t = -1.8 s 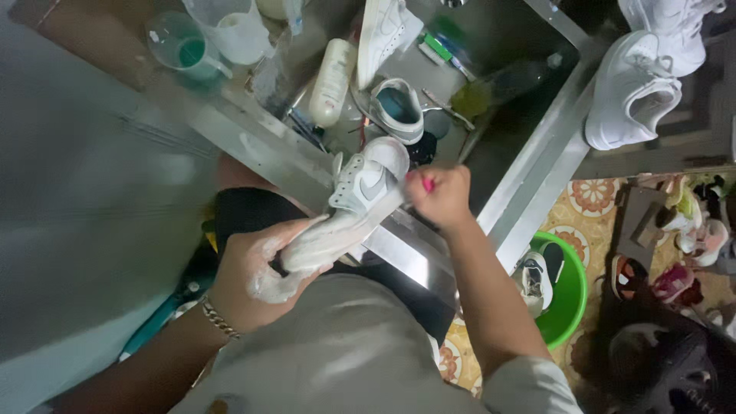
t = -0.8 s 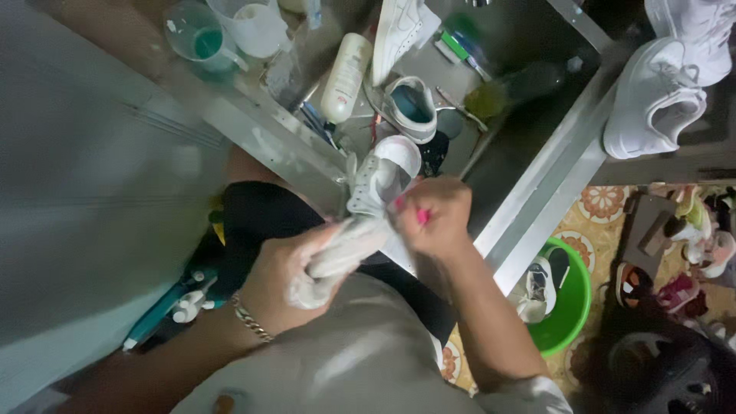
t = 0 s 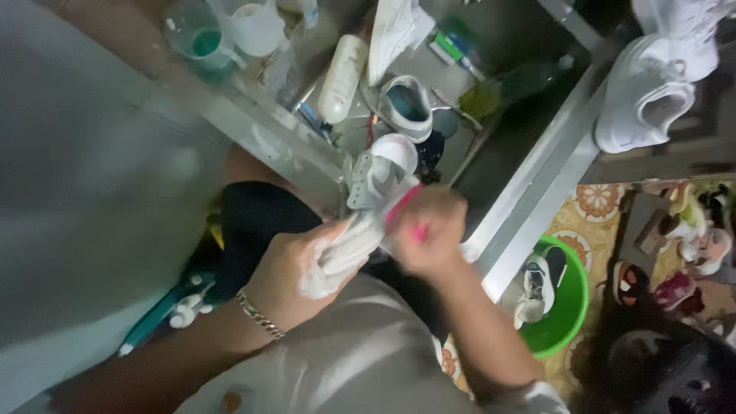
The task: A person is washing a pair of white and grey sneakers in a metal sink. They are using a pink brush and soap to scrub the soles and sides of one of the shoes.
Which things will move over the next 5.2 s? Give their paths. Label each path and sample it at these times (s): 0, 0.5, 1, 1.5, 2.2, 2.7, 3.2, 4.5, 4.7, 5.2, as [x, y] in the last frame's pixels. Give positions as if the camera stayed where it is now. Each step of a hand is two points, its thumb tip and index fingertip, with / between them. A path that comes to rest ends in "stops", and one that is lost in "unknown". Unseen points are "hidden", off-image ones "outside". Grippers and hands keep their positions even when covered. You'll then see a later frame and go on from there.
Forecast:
white and grey sneaker: [360, 224] [344, 227] [353, 205] [345, 207] [349, 181] [333, 154] [381, 159] [311, 181] [317, 175] [312, 171]
pink scrub brush: [403, 209] [385, 213] [422, 174] [393, 205] [441, 186] [434, 192] [462, 222] [476, 133] stops
left hand: [357, 252]/[355, 227] [347, 252]/[341, 226] [335, 251]/[330, 215] [338, 238]/[335, 199] [278, 207]/[300, 166] [380, 221]/[419, 166] [423, 246]/[464, 177] [236, 238]/[258, 206] [274, 211]/[269, 195] [306, 181]/[306, 176]
right hand: [387, 218]/[411, 240] [367, 199]/[401, 224] [410, 169]/[437, 186] [377, 193]/[396, 214] [440, 179]/[449, 202] [435, 183]/[438, 206] [421, 237]/[423, 253] [424, 155]/[424, 159] [418, 141]/[419, 144] [430, 164]/[439, 167]

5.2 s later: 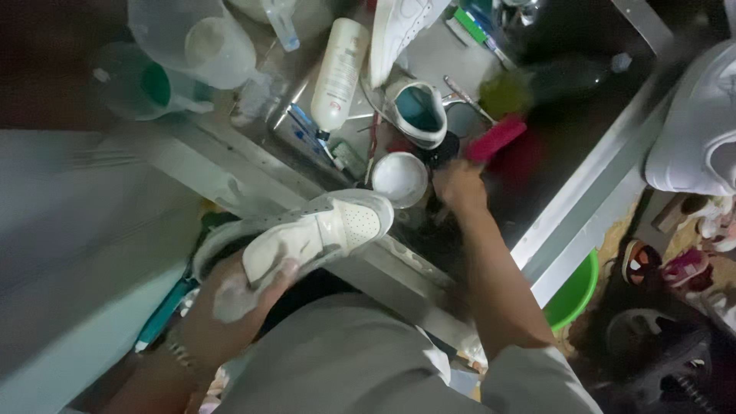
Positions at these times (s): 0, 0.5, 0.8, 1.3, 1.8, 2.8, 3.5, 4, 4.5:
white and grey sneaker: [305, 238] [324, 228] [328, 230] [339, 254] [366, 241] [381, 213] [382, 250] [398, 250] [399, 252]
white-handled brush: hidden hidden hidden hidden [471, 209] [255, 91] [455, 232] [468, 235] [416, 265]
left hand: [297, 263]/[299, 236] [295, 237]/[315, 229] [300, 230]/[319, 216] [263, 213]/[344, 233] [352, 256]/[366, 217] [384, 228]/[389, 220] [385, 253]/[397, 234] [385, 264]/[406, 221] [377, 271]/[396, 224]
right hand: [443, 175]/[452, 173] [392, 220]/[394, 200] [431, 225]/[429, 212] [422, 191]/[423, 171] [474, 225]/[477, 195] [296, 113]/[279, 87] [458, 246]/[463, 228] [469, 240]/[477, 234] [411, 269]/[416, 265]

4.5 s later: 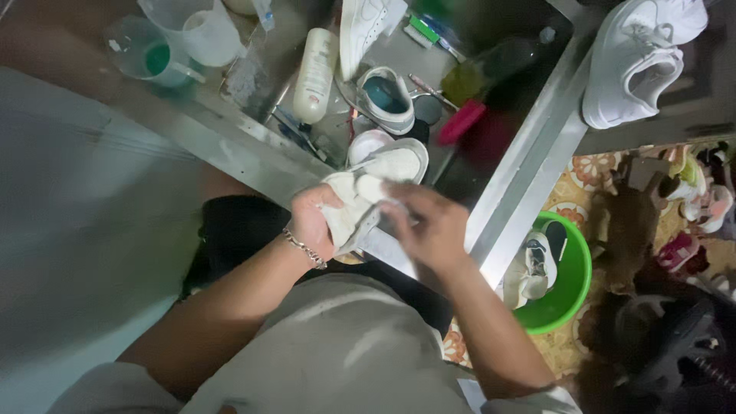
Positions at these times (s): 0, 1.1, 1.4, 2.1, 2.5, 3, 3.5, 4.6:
white and grey sneaker: [370, 193] [369, 191] [373, 191] [377, 186] [373, 188] [357, 185] [362, 189] [358, 196]
white-handled brush: [384, 195] [400, 180] [417, 184] [383, 213] [430, 187] [372, 221] [425, 183] [428, 167]
left hand: [350, 206]/[367, 174] [356, 204]/[375, 170] [364, 187]/[376, 169] [351, 147]/[389, 153] [329, 150]/[372, 153] [292, 116]/[377, 133] [315, 123]/[377, 145] [303, 130]/[368, 162]
right hand: [380, 199]/[385, 196] [399, 182]/[403, 184] [415, 190]/[419, 189] [379, 217]/[385, 212] [429, 194]/[434, 187] [364, 224]/[372, 217] [418, 188]/[418, 181] [427, 171]/[425, 168]

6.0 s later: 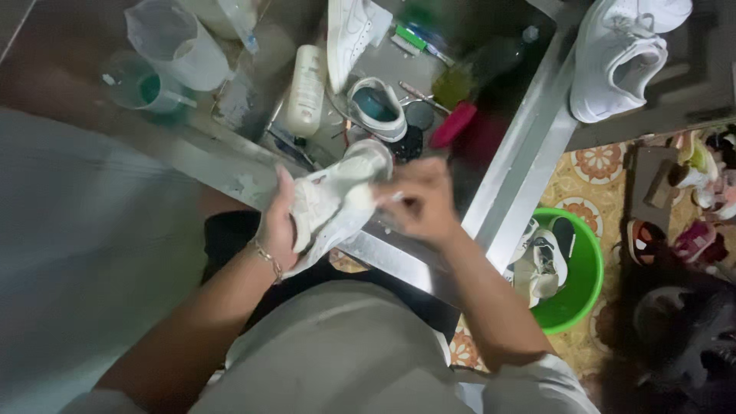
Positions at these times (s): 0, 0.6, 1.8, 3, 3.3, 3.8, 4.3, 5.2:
white and grey sneaker: [333, 205] [334, 211] [342, 211] [349, 217] [346, 213] [344, 219] [352, 219] [370, 222]
white-handled brush: [377, 197] [373, 192] [412, 166] [439, 194] [427, 191] [408, 206] [437, 191] [372, 247]
left hand: [284, 163]/[341, 171] [304, 177]/[352, 178] [315, 185]/[350, 189] [407, 262]/[396, 237] [394, 257]/[402, 256] [375, 241]/[385, 258] [371, 246]/[386, 266] [389, 272]/[405, 267]
right hand: [374, 197]/[372, 199] [373, 192]/[372, 196] [406, 164]/[415, 166] [438, 195]/[439, 193] [433, 191]/[431, 190] [406, 205]/[406, 210] [440, 189]/[442, 192] [375, 239]/[378, 247]

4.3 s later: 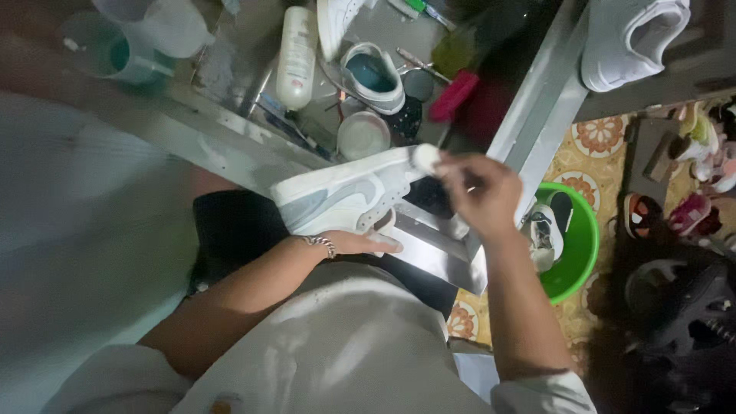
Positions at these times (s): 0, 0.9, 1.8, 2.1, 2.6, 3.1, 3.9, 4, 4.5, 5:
white and grey sneaker: [348, 195] [367, 198] [367, 200] [366, 199] [364, 195] [363, 195] [363, 195] [362, 199] [362, 193] [356, 195]
white-handled brush: [439, 164] [369, 225] [359, 241] [368, 233] [371, 237] [430, 183] [344, 239] [406, 176] [349, 247] [414, 192]
left hand: [368, 223]/[383, 244] [387, 250]/[403, 244] [409, 265]/[407, 240] [401, 264]/[402, 240] [373, 263]/[378, 245] [366, 260]/[374, 248] [365, 235]/[378, 231] [362, 234]/[374, 231] [361, 220]/[373, 219] [368, 217]/[381, 218]
right hand: [443, 162]/[444, 166] [373, 217]/[376, 225] [370, 235]/[357, 238] [385, 249]/[370, 236] [376, 238]/[374, 240] [421, 186]/[428, 187] [346, 242]/[347, 238] [411, 181]/[405, 186] [347, 252]/[351, 254] [415, 193]/[413, 197]

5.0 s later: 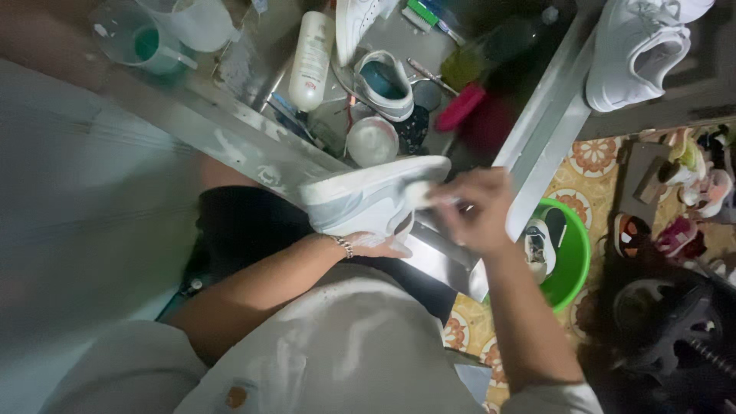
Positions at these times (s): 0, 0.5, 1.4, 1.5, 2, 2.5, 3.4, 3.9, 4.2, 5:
white and grey sneaker: [368, 198] [349, 163] [332, 195] [342, 203] [346, 219] [344, 218] [340, 218] [348, 215] [345, 222] [337, 201]
white-handled brush: [432, 197] [459, 137] [449, 160] [446, 175] [427, 179] [422, 183] [406, 204] [442, 171] [428, 179] [445, 162]
left hand: [379, 219]/[391, 221] [334, 176]/[348, 186] [361, 202]/[365, 166] [370, 209]/[377, 175] [378, 216]/[381, 169] [395, 221]/[391, 171] [386, 211]/[377, 167] [387, 212]/[385, 167] [380, 224]/[386, 175] [340, 223]/[365, 197]
right hand: [433, 197]/[430, 201] [461, 149]/[469, 133] [452, 176]/[456, 146] [449, 189]/[452, 166] [414, 185]/[427, 174] [414, 190]/[422, 180] [392, 210]/[403, 200] [419, 186]/[428, 171] [415, 184]/[427, 173] [436, 166]/[449, 168]

